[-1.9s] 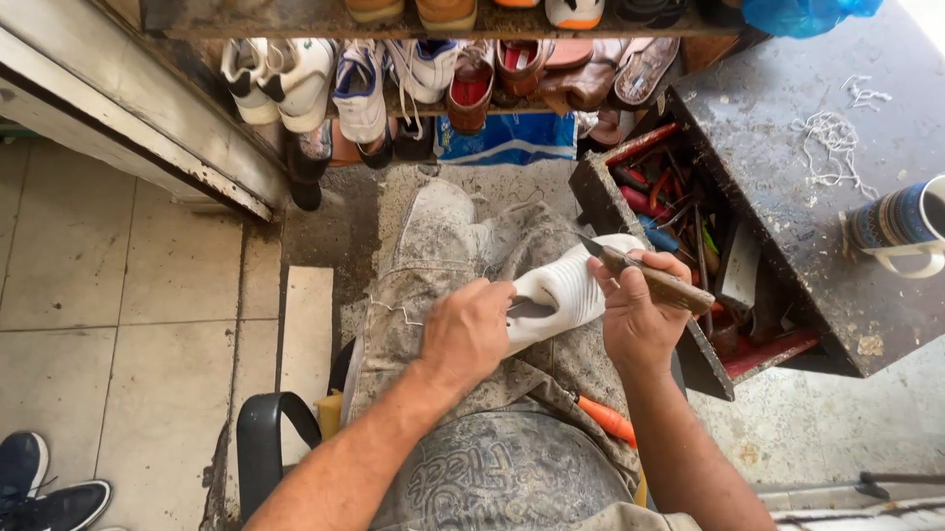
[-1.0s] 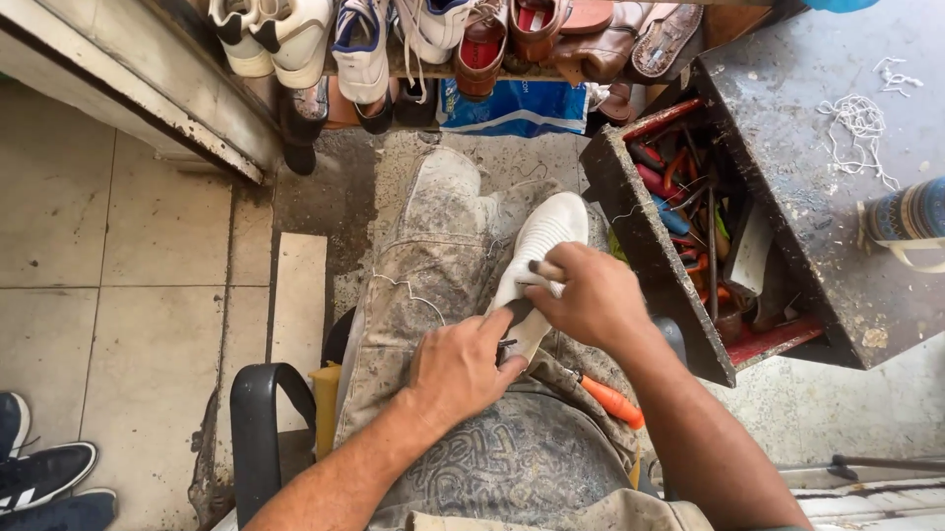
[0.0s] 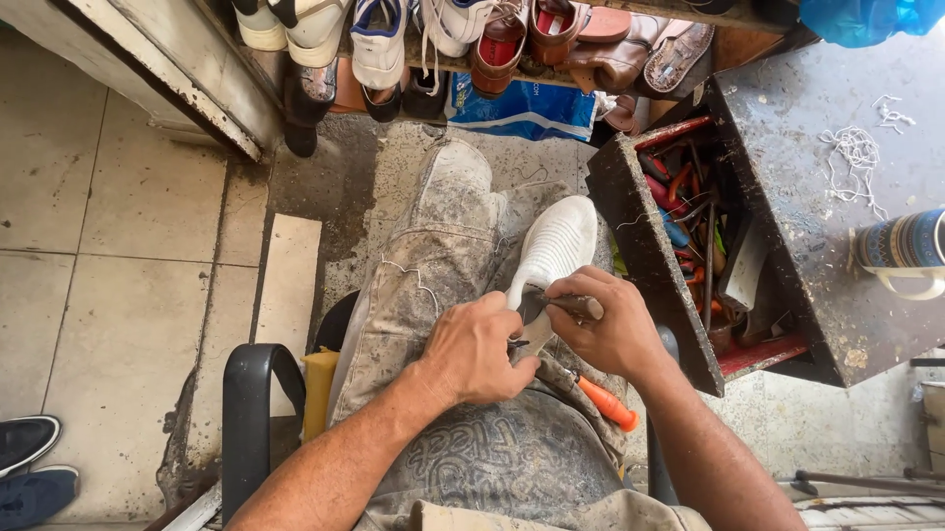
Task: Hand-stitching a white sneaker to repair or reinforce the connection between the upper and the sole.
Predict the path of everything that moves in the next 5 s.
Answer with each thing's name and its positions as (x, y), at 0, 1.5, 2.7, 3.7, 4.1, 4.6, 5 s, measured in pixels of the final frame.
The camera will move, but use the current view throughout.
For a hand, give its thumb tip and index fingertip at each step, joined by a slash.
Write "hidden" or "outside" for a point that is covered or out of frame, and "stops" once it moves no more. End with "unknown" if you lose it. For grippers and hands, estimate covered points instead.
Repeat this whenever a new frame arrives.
white knit sneaker: (548, 268) (545, 284) (547, 247) (541, 249) (556, 233) (571, 225) (561, 244)
wooden-handled knife: (569, 305) (580, 324) (819, 214) stops
left hand: (535, 356)/(513, 341) (501, 339)/(480, 350) (506, 272)/(507, 158) (438, 314)/(424, 253) (512, 283)/(561, 236) (547, 305)/(524, 231) (544, 313)/(527, 230)
right hand: (550, 310)/(551, 298) (556, 324)/(563, 319) (622, 284)/(635, 235) (592, 365)/(604, 307) (571, 347)/(579, 311) (567, 321)/(583, 246) (564, 321)/(574, 250)

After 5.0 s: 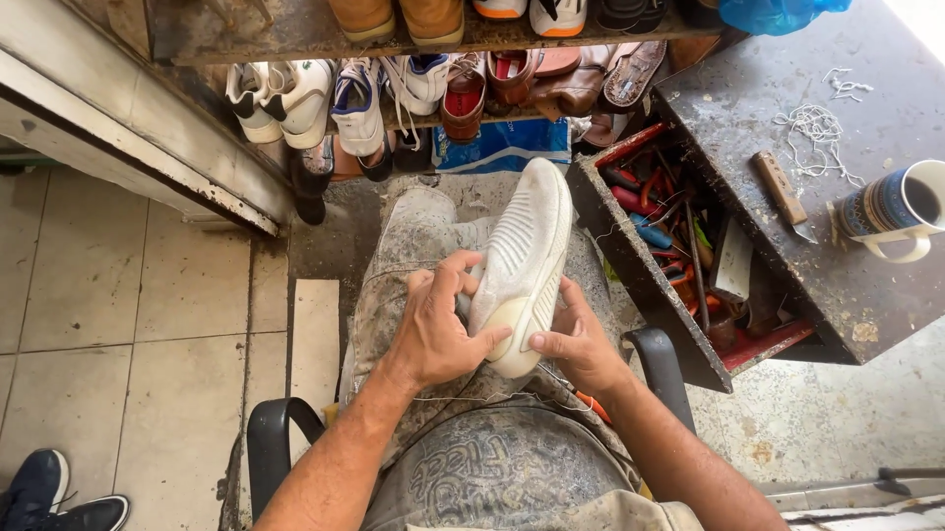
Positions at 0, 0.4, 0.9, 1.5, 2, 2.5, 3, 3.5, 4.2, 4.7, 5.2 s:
white knit sneaker: (521, 265) (510, 279) (496, 288) (496, 291) (507, 304) stops
orange-handled stitching awl: (588, 401) (588, 401) (574, 382) (626, 391) (597, 395) (588, 378) (578, 368) (571, 363) (556, 354) (552, 350) (543, 346)
left hand: (505, 332)/(477, 259) (498, 358)/(483, 247) (498, 329)/(472, 256) (491, 330)/(473, 265) (500, 347)/(485, 281) (496, 350)/(485, 284) (496, 353)/(484, 285) (496, 351)/(483, 284) stops
right hand: (529, 337)/(537, 269) (519, 367)/(526, 281) (551, 380)/(563, 363) (625, 404)/(619, 375) (591, 413)/(579, 371) (595, 393)/(576, 366) (604, 396)/(572, 358) (598, 390)/(565, 350) (593, 372)/(552, 342) (582, 373)/(545, 343) (571, 367)/(537, 338)

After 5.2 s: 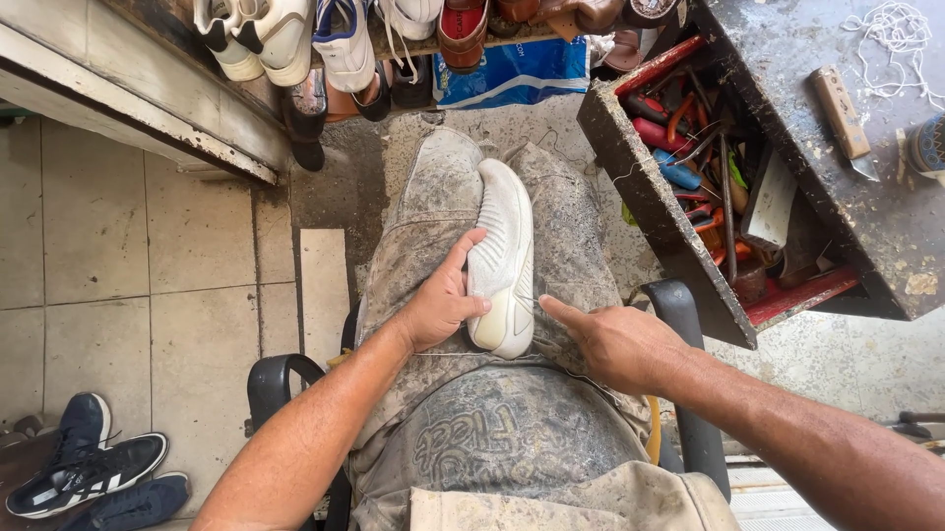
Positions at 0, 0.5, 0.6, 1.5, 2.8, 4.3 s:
orange-handled stitching awl: (549, 305) hidden hidden hidden (587, 324) (626, 340)
length of white stitching thread: hidden hidden hidden (459, 362) (486, 338) (386, 351)
left hand: (493, 307)/(482, 230) (502, 313)/(485, 232) (509, 314)/(483, 234) (409, 369)/(396, 379) (449, 343)/(457, 348) (526, 303)/(497, 298)
right hand: (579, 328)/(543, 296) (553, 320)/(543, 306) (549, 308)/(544, 301) (519, 334)/(515, 316) (528, 342)/(557, 367) (542, 301)/(546, 298)

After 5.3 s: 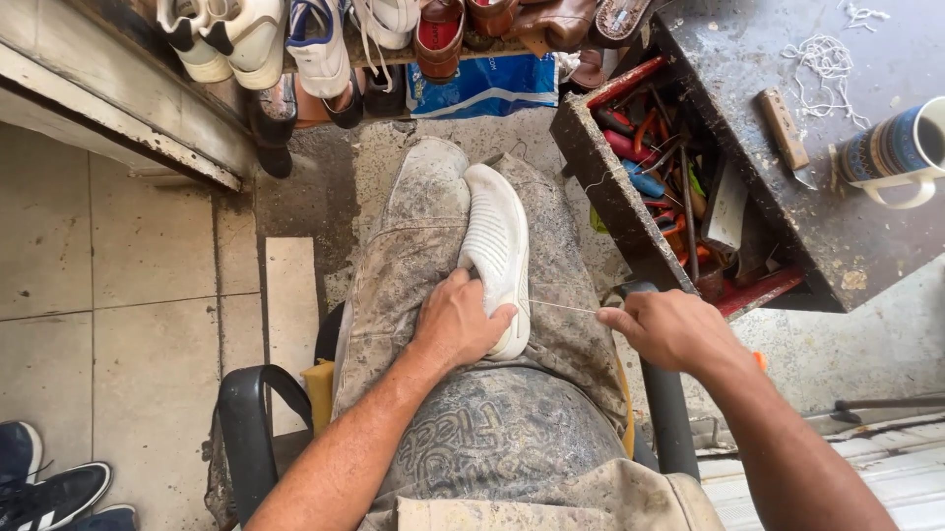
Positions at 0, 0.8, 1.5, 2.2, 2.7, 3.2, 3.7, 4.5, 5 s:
orange-handled stitching awl: (709, 342) (569, 310) (589, 309) (631, 353) (575, 341) (569, 341) (568, 336) (605, 339) (584, 350)
length of white stitching thread: (564, 307) (471, 316) (537, 304) (554, 303) (389, 319) (378, 315) (391, 311) (529, 298) (529, 298)
left hand: (512, 310)/(477, 307) (463, 322)/(433, 344) (459, 275)/(468, 307) (438, 295)/(440, 331) (246, 295)/(254, 320) (215, 296)/(227, 318) (499, 326)/(468, 256) (491, 320)/(471, 252) (491, 321)/(471, 253)
right hand: (596, 309)/(639, 337) (538, 307)/(534, 300) (558, 311)/(561, 317) (616, 303)/(631, 292) (547, 296)/(558, 276) (532, 296)/(547, 274) (535, 288)/(546, 269) (600, 360)/(593, 321) (593, 367)/(573, 329)

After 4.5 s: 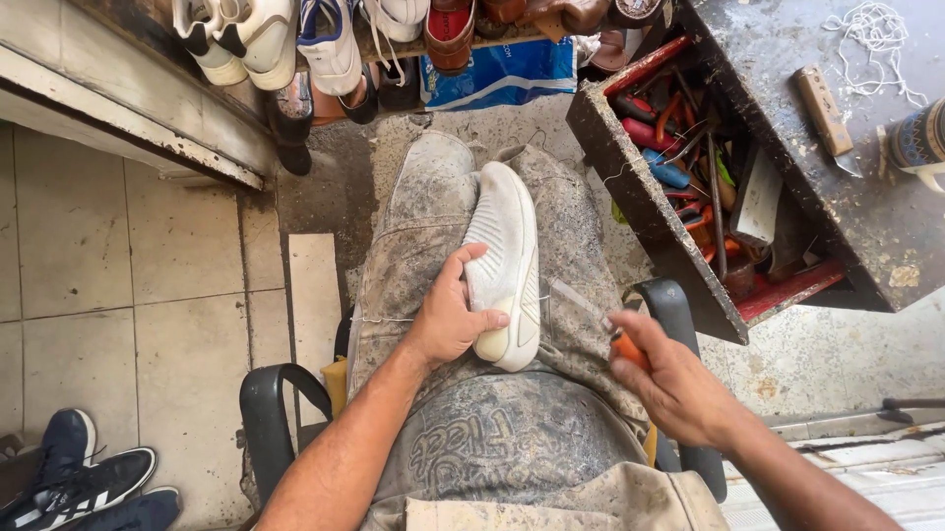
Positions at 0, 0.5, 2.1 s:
orange-handled stitching awl: (622, 341) (600, 352) (578, 326)
right hand: (616, 363)/(610, 322) (609, 370)/(588, 330) (589, 336)/(557, 308)

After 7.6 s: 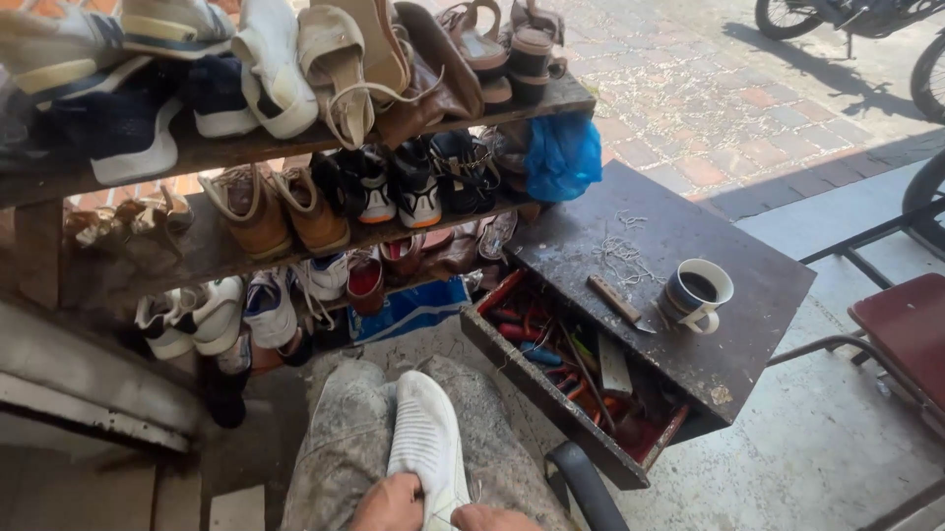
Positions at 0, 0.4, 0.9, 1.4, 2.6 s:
white knit sneaker: (428, 450) (417, 472) stops
orange-handled stitching awl: hidden outside outside (481, 515) (484, 510)
left hand: (425, 497)/(421, 504) (409, 514)/(411, 522) stops
right hand: outside/(454, 519) outside outside (477, 505)/(470, 480) outside

